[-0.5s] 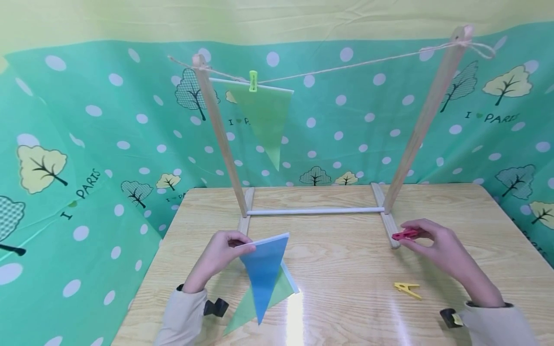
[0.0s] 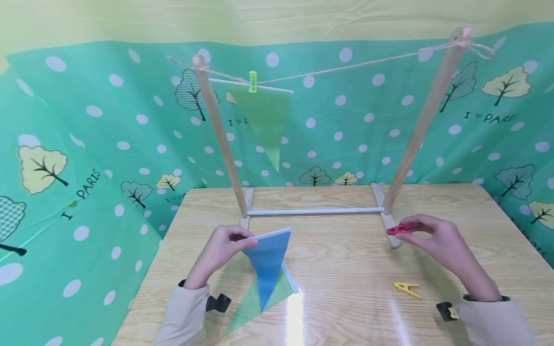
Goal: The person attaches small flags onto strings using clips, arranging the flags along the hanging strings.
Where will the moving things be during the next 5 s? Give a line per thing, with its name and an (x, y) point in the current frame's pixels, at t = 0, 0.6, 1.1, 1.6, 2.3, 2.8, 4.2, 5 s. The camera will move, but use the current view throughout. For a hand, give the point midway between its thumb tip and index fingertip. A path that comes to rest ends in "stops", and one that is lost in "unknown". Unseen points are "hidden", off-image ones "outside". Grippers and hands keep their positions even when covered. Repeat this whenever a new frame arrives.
blue triangular flag: (267, 259) (269, 253) (275, 246) (279, 240) (282, 237) (282, 226) (293, 202) (300, 190)
red clothespin: (401, 229) (390, 227) (387, 220) (380, 212) (377, 207) (378, 200) (372, 177) (367, 162)
left hand: (253, 244) (253, 238) (257, 234) (262, 229) (266, 227) (269, 218) (281, 191) (289, 178)
right hand: (400, 233) (391, 228) (388, 219) (382, 211) (378, 199) (376, 194) (372, 180) (366, 162)

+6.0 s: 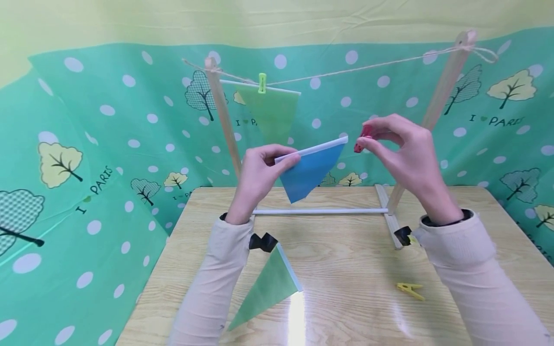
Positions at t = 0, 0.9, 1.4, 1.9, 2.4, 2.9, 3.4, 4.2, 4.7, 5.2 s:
blue triangular flag: (307, 169) (311, 154) (313, 144) (317, 136) (318, 127) (319, 121) (318, 119) stops
red clothespin: (363, 137) (359, 119) (353, 111) (347, 103) (343, 94) (339, 74) (333, 75) (330, 72) (327, 69) (327, 78)
left hand: (296, 154) (301, 135) (303, 125) (305, 114) (305, 105) (306, 100) (307, 96) (309, 94) (309, 94) (308, 89)
right hand: (360, 138) (357, 115) (350, 106) (347, 92) (344, 76) (340, 57) (331, 60) (326, 56) (322, 53) (322, 65)

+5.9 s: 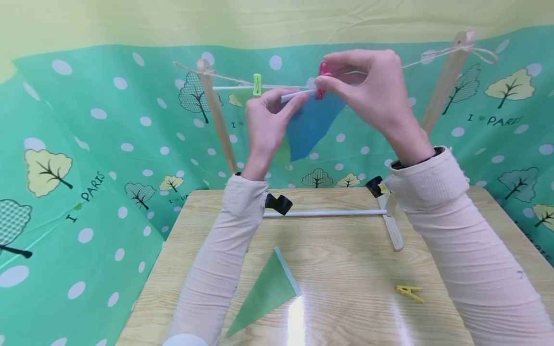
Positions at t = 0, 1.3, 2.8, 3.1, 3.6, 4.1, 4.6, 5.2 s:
left hand: (303, 91) (277, 111) (264, 160) (266, 170) (269, 181) (271, 193) (270, 204) (272, 217)
right hand: (318, 70) (340, 89) (364, 158) (366, 168) (368, 180) (364, 196) (368, 212) (374, 228)

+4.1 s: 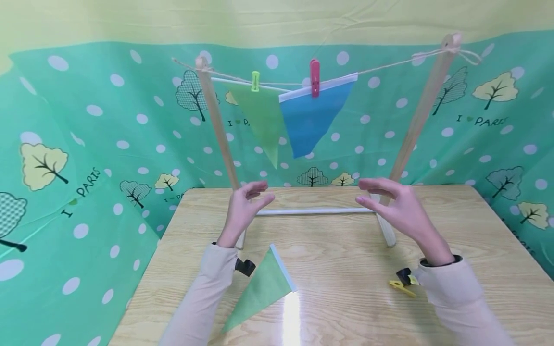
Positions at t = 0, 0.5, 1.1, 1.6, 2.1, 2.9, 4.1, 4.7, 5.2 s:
left hand: (267, 190) (266, 201) (268, 214) (272, 228) (274, 238) (274, 248) (273, 257) stops
right hand: (358, 192) (361, 208) (368, 224) (372, 236) (378, 248) (387, 264) (395, 286) stops

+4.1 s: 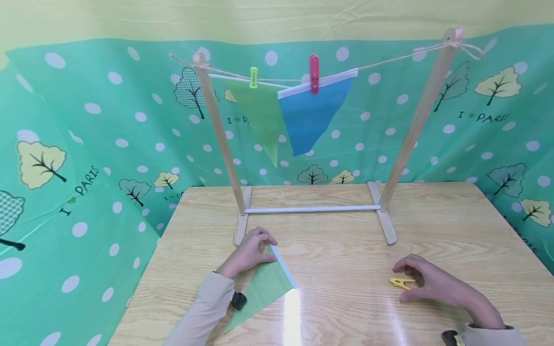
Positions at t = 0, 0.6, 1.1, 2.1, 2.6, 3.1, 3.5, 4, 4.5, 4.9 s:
green triangular flag: (265, 287) (265, 287) (266, 286) (270, 284) (275, 277) (290, 270) (294, 262) (302, 251) (308, 244) (309, 240)
yellow clothespin: (402, 284) (402, 282) (401, 281) (397, 267) (398, 257) (397, 251) (396, 248) (393, 241) (388, 234) (388, 229)
left hand: (273, 255) (273, 255) (272, 254) (271, 251) (271, 246) (272, 241) (277, 234) (281, 228) (286, 223) (287, 218)
right hand: (395, 284) (398, 286) (398, 287) (392, 274) (392, 261) (391, 253) (391, 253) (389, 245) (388, 238) (386, 232)

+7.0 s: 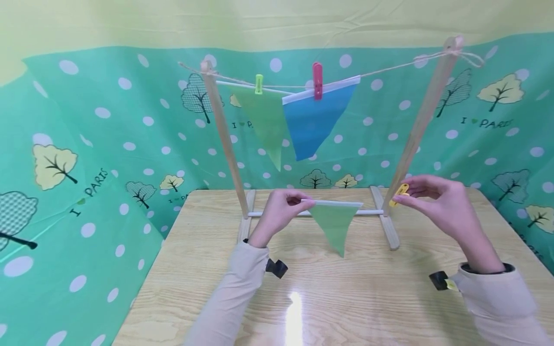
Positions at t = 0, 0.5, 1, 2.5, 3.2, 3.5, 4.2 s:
green triangular flag: (336, 220) (343, 213) (350, 198) (362, 172) (372, 163) (378, 155) (390, 143)
yellow clothespin: (398, 195) (398, 182) (401, 170) (402, 134) (402, 118) (403, 111) (407, 95)
left hand: (312, 203) (319, 195) (323, 184) (334, 159) (343, 146) (347, 140) (360, 126)
right hand: (400, 193) (401, 181) (406, 169) (408, 127) (411, 106) (412, 99) (420, 77)

